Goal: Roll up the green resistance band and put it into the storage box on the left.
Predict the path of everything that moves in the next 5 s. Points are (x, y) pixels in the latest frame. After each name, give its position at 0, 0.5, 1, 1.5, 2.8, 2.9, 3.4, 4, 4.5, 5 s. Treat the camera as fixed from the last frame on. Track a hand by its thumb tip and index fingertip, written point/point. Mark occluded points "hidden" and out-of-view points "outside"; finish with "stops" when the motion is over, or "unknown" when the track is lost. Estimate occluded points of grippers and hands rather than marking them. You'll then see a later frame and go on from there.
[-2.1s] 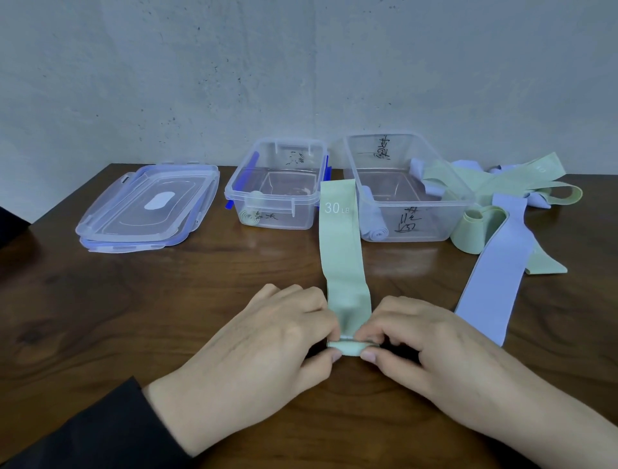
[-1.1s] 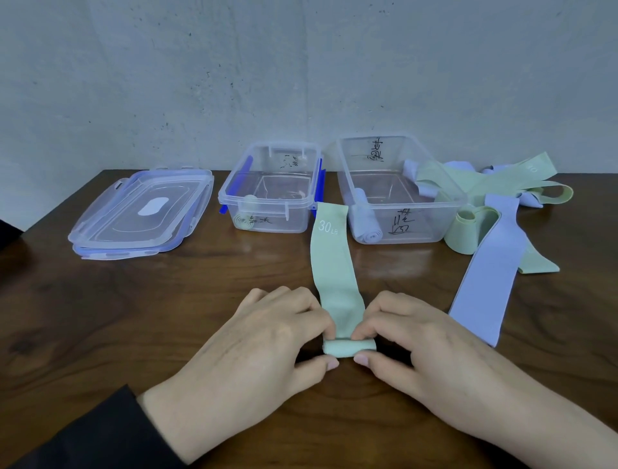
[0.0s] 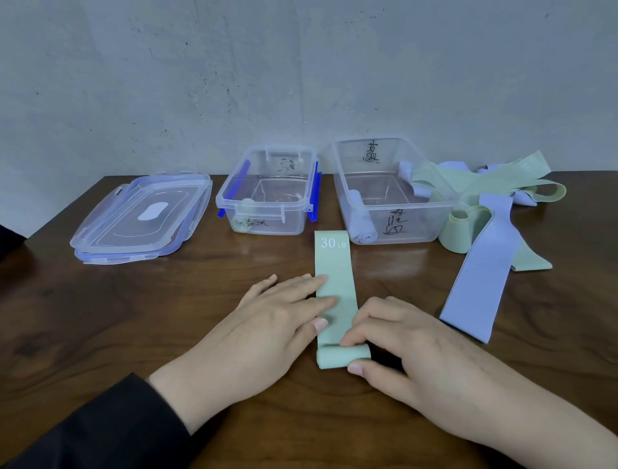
green resistance band: (337, 308) (338, 301) (336, 294) (337, 290) (337, 288) (337, 289) (340, 294) (341, 296) stops
left hand: (325, 313)/(340, 293) (333, 300)/(344, 275) (348, 351)/(331, 333) (343, 345)/(331, 321) (336, 316)/(334, 302) (337, 317)/(335, 302) (342, 317)/(337, 298) (339, 321)/(337, 295) (339, 318)/(337, 291) (336, 311)/(338, 284)
right hand: (346, 367)/(337, 354) (347, 359)/(331, 335) (347, 349)/(342, 337) (349, 331)/(344, 324) (346, 326)/(341, 302) (348, 323)/(344, 308) (346, 325)/(344, 307) (349, 319)/(340, 302) (349, 318)/(340, 289) (349, 320)/(341, 293)

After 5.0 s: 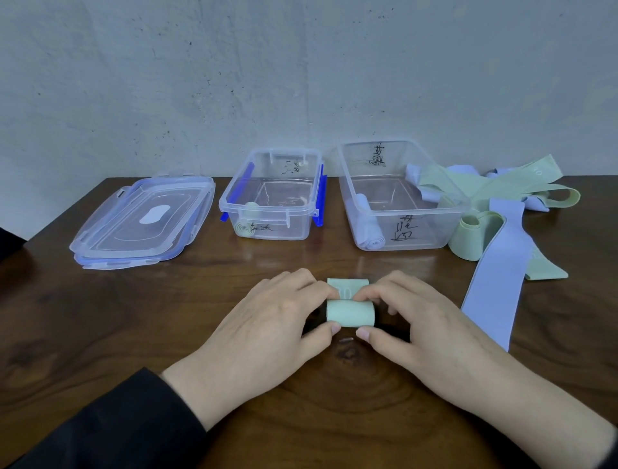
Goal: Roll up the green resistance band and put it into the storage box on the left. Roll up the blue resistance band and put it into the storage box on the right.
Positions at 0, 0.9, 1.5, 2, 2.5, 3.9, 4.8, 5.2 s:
green resistance band: (350, 309) (350, 290) (352, 263) (352, 272) (345, 269) (259, 205) (261, 196) (261, 196)
left hand: (344, 322)/(345, 293) (346, 310)/(350, 279) (347, 273)/(354, 232) (343, 274)/(357, 237) (338, 255)/(347, 247) (240, 204)/(232, 178) (262, 195)/(248, 239) (452, 266)/(441, 302)
right hand: (357, 332)/(349, 303) (358, 296)/(349, 280) (350, 275)/(348, 249) (353, 281)/(346, 257) (352, 269)/(339, 259) (253, 197)/(265, 199) (286, 223)/(317, 265) (446, 267)/(444, 292)

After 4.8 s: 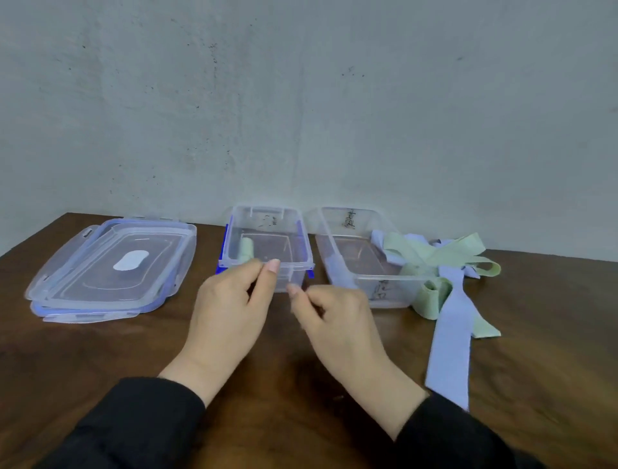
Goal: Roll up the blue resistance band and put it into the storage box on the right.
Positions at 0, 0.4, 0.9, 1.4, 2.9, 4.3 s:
blue resistance band: (452, 334) (452, 334) (457, 351) (457, 307) (327, 339) (325, 339)
left hand: (276, 260)/(258, 300) (429, 329)/(421, 361) (456, 389)/(456, 386) (468, 256)/(469, 261) (320, 397)/(317, 397) (331, 412)/(322, 418)
right hand: (292, 286)/(317, 326) (423, 330)/(420, 351) (448, 323)/(452, 345) (441, 325)/(457, 339) (351, 408)/(354, 405) (343, 421)/(349, 426)

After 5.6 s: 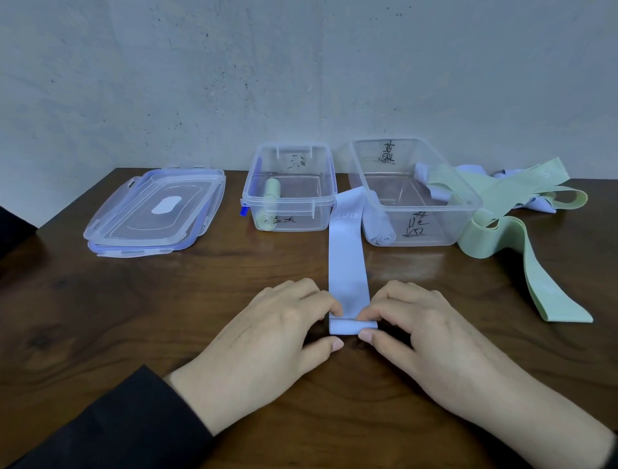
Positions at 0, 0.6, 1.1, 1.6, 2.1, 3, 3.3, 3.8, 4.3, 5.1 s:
blue resistance band: (348, 269) (349, 270) (345, 276) (345, 280) (350, 286) (351, 294) (348, 297) (349, 300) (348, 302) (352, 309)
right hand: (361, 333)/(353, 330) (361, 345)/(356, 332) (365, 336)/(363, 335) (365, 335)/(356, 335) (365, 342)/(360, 338) (363, 346)/(362, 333) (361, 348)/(357, 324) (360, 349)/(358, 324) (366, 336)/(360, 318) (360, 343)/(363, 330)

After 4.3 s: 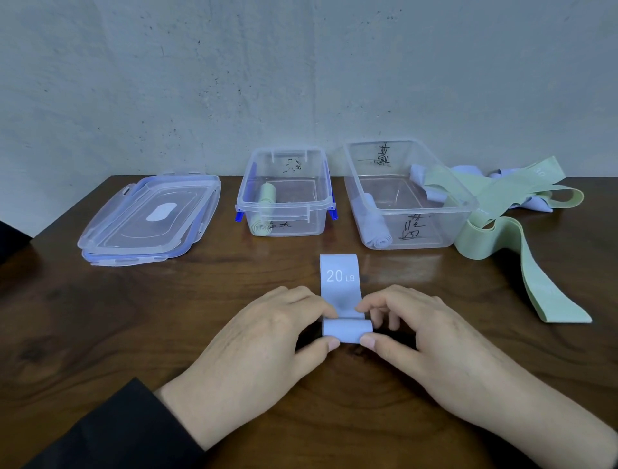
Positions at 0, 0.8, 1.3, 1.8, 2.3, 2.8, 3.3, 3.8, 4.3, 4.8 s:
blue resistance band: (344, 308) (348, 315) (348, 318) (348, 322) (349, 324) (350, 326) (350, 313) (360, 289) (396, 279) (431, 160)
left hand: (343, 342)/(344, 321) (344, 340)/(347, 322) (342, 341)/(346, 318) (340, 340)/(346, 315) (340, 341)/(342, 313) (339, 339)/(345, 311) (343, 327)/(349, 300) (354, 299)/(356, 266) (392, 279)/(390, 239) (379, 203)/(358, 180)
right hand: (362, 342)/(356, 323) (357, 349)/(359, 335) (357, 352)/(358, 333) (358, 348)/(358, 332) (359, 347)/(361, 334) (362, 343)/(358, 330) (364, 309)/(356, 298) (365, 303)/(359, 277) (399, 281)/(387, 270) (433, 160)/(433, 170)

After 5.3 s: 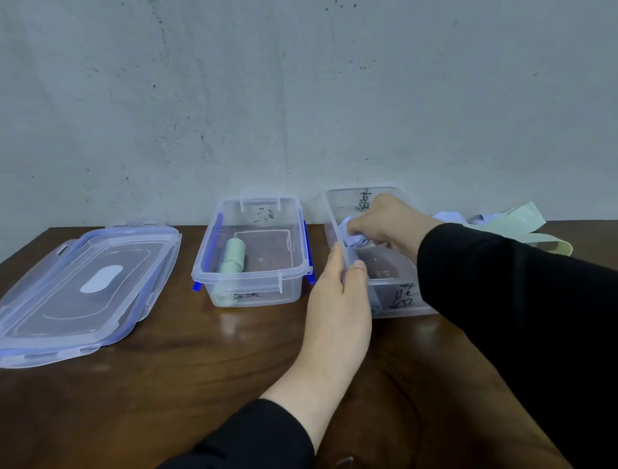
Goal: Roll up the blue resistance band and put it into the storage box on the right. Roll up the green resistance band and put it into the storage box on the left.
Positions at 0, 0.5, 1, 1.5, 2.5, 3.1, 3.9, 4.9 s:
blue resistance band: (353, 233) (339, 236) (340, 236) (341, 242) stops
green resistance band: (525, 314) (525, 314) (525, 314) (525, 314) (563, 328) outside (320, 385) (342, 408)
left hand: (356, 257)/(337, 232) (356, 259)/(346, 229) (364, 257)/(335, 226) (419, 278)/(421, 267) outside/(580, 322) outside (283, 166)/(296, 176) (329, 451)/(339, 405)
right hand: (359, 230)/(372, 228) (339, 240)/(348, 244) (336, 229)/(347, 241) (411, 193)/(427, 246) (554, 323)/(546, 290) outside/(569, 306) outside outside

